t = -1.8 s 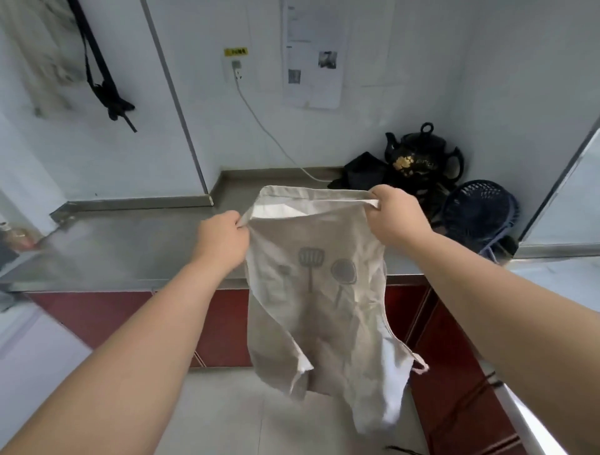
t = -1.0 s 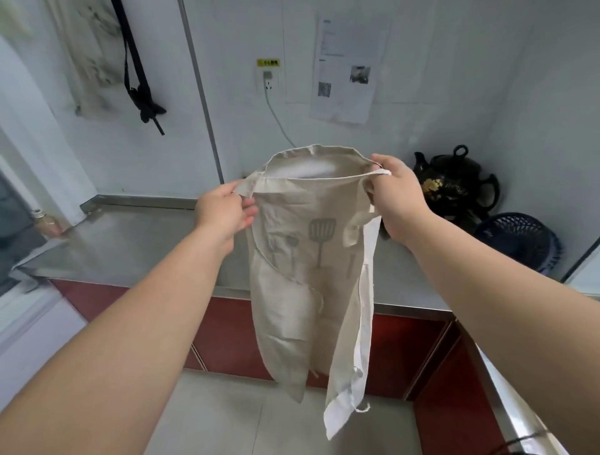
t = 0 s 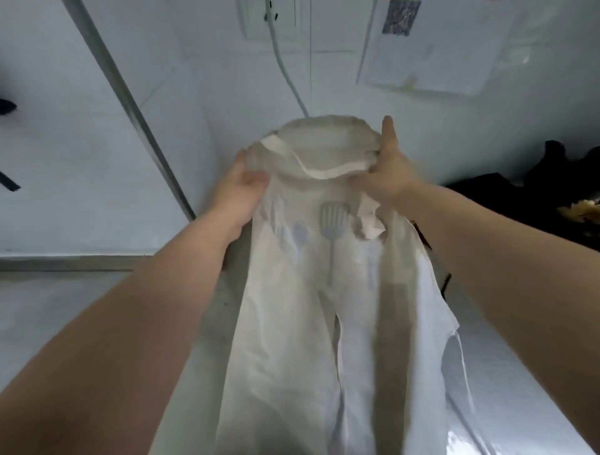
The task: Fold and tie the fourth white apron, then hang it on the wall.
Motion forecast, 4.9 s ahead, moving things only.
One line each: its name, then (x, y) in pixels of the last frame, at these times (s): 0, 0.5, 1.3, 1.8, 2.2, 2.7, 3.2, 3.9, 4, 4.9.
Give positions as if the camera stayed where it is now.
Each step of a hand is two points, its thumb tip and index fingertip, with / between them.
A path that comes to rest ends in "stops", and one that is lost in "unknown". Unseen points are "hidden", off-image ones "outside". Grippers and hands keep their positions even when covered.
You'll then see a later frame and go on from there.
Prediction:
white apron with utensil print: (333, 300) (313, 368) (311, 327) (321, 337) (313, 333) (316, 328) (308, 324) stops
left hand: (266, 180)/(254, 159) (238, 316)/(233, 303) (274, 297)/(271, 275) (294, 301)/(295, 278) (295, 305)/(296, 289) (316, 298)/(305, 293) (297, 273)/(297, 280) (306, 287)/(297, 281) (299, 281)/(298, 281) (200, 260)/(205, 254)
right hand: (350, 179)/(387, 119) (293, 346)/(311, 325) (338, 268)/(344, 251) (377, 298)/(399, 303) (356, 273)/(358, 268) (342, 280)/(347, 269) (313, 294)/(308, 285) (376, 259)/(372, 262) (399, 245)/(408, 232) (313, 290)/(324, 265)

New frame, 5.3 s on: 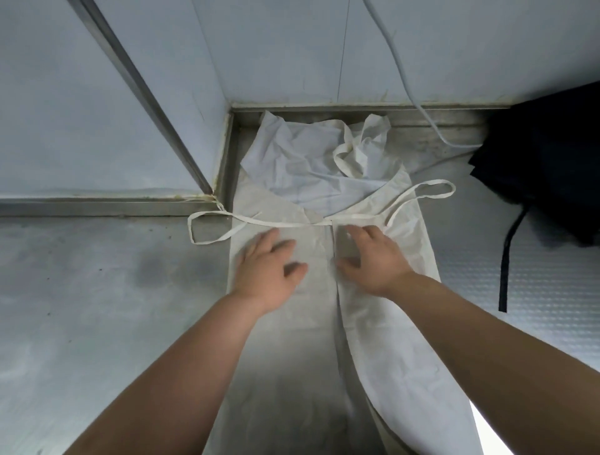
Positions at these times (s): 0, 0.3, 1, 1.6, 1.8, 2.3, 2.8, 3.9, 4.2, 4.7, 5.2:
white apron with utensil print: (333, 286) (338, 284) (338, 291) (334, 291) (334, 291) (334, 288) (346, 269) (365, 330) (365, 316) (352, 291) (358, 299)
left hand: (306, 259)/(295, 233) (320, 261)/(302, 219) (328, 258)/(315, 248) (321, 253)/(319, 255) (325, 256)/(325, 258) (321, 290)/(317, 255) (312, 283)/(319, 265) outside/(340, 415) (316, 443)/outside (298, 410)/(287, 419) (283, 415)/(277, 423)
right hand: (338, 257)/(345, 221) (343, 258)/(346, 221) (343, 262)/(357, 268) (337, 254)/(339, 267) (338, 256)/(337, 268) (342, 282)/(339, 249) (358, 269)/(370, 271) outside/(394, 417) (416, 443)/(426, 445) (448, 406)/(434, 394) (459, 401)/(465, 379)

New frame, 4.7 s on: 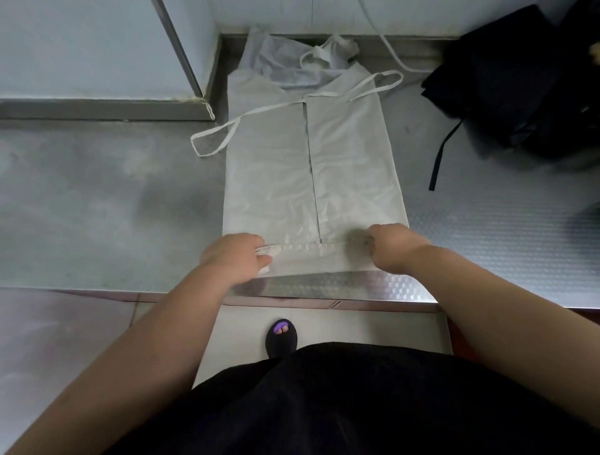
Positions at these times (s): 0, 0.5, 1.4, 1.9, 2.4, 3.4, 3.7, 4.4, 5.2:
white apron with utensil print: (309, 159) (313, 164) (314, 165) (313, 150) (312, 147) (311, 142) (309, 135) (312, 130) (313, 121)
left hand: (266, 252)/(257, 258) (254, 254)/(249, 259) (284, 277)/(279, 258) (250, 242)/(264, 243) (238, 220)/(224, 227) (284, 251)/(272, 226) (252, 226)/(264, 222) (237, 197)/(231, 205) (273, 214)/(264, 194)
right hand: (380, 248)/(372, 246) (388, 245)/(397, 235) (362, 271)/(362, 243) (394, 244)/(381, 242) (396, 219)/(409, 214) (372, 219)/(373, 219) (361, 212)/(379, 216) (378, 187)/(391, 193) (369, 184)/(374, 189)

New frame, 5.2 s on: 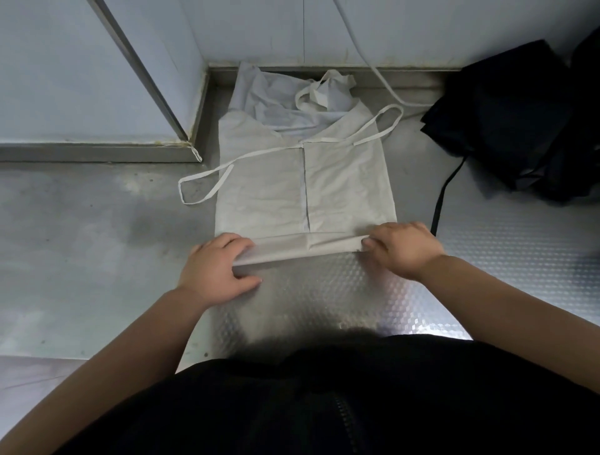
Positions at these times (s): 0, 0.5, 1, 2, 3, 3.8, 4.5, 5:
white apron with utensil print: (304, 171) (302, 160) (302, 160) (303, 163) (308, 191) (306, 188) (306, 187) (307, 180)
left hand: (260, 276)/(253, 245) (227, 218)/(220, 214) (269, 246)/(256, 216) (226, 225)/(247, 212) (237, 237)/(234, 232) (194, 231)/(171, 219) (275, 259)/(271, 226) (259, 251)/(258, 237)
right hand: (365, 238)/(370, 239) (383, 207)/(398, 198) (345, 236)/(353, 200) (371, 219)/(355, 196) (374, 235)/(388, 236) (371, 249)/(358, 217) (387, 224)/(424, 213) (352, 237)/(358, 229)

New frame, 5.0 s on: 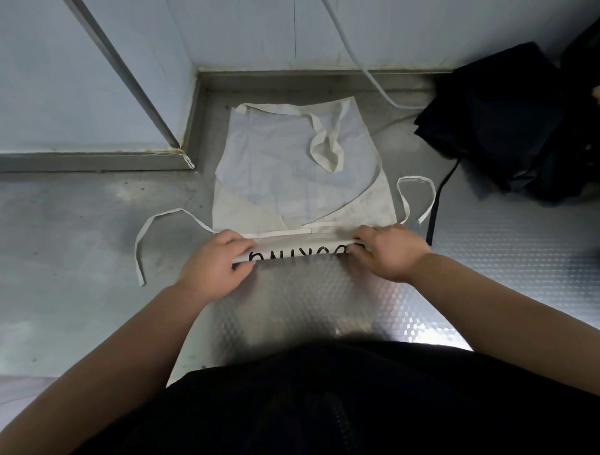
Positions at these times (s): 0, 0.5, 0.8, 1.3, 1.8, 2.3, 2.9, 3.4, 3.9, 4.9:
white apron with utensil print: (302, 186) (299, 173) (297, 175) (305, 229) (302, 227) (303, 241) (311, 237) (308, 236) (303, 241) (304, 229)
left hand: (255, 260)/(254, 245) (242, 212)/(245, 200) (282, 248)/(266, 217) (271, 259)/(261, 250) (292, 297)/(285, 256) (271, 263)/(288, 246) (276, 242)/(278, 226) (274, 205)/(275, 186) (274, 263)/(284, 263) (285, 267)/(285, 227)
right hand: (349, 243)/(355, 234) (363, 208)/(360, 195) (333, 240)/(343, 207) (347, 254)/(348, 237) (335, 276)/(337, 253) (339, 249)/(334, 226) (338, 106)/(373, 52) (330, 239)/(334, 207) (334, 251)/(328, 247) (324, 264)/(326, 220)

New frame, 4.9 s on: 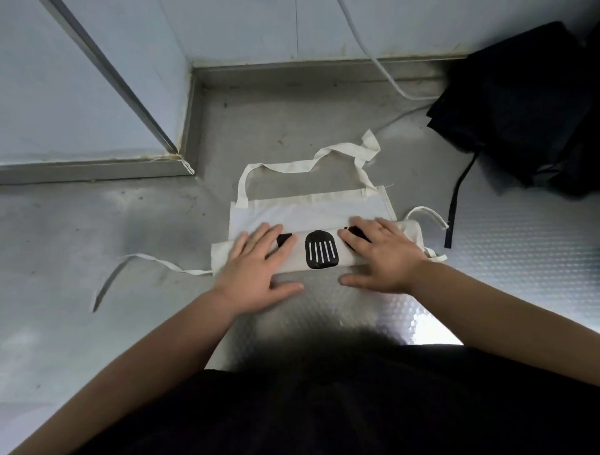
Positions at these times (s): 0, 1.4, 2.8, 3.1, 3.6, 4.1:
white apron with utensil print: (315, 236) (313, 213) (340, 211) (329, 211) (318, 213) (322, 213)
left hand: (297, 279)/(294, 234) (246, 207)/(200, 224) (287, 223)/(292, 221) (288, 222)/(294, 221) (312, 219)/(304, 202) (309, 191)/(312, 197)
right hand: (338, 274)/(337, 225) (325, 210)/(334, 199) (387, 199)/(434, 211) (378, 190)/(381, 182) (321, 208)/(324, 208) (334, 161)/(328, 194)

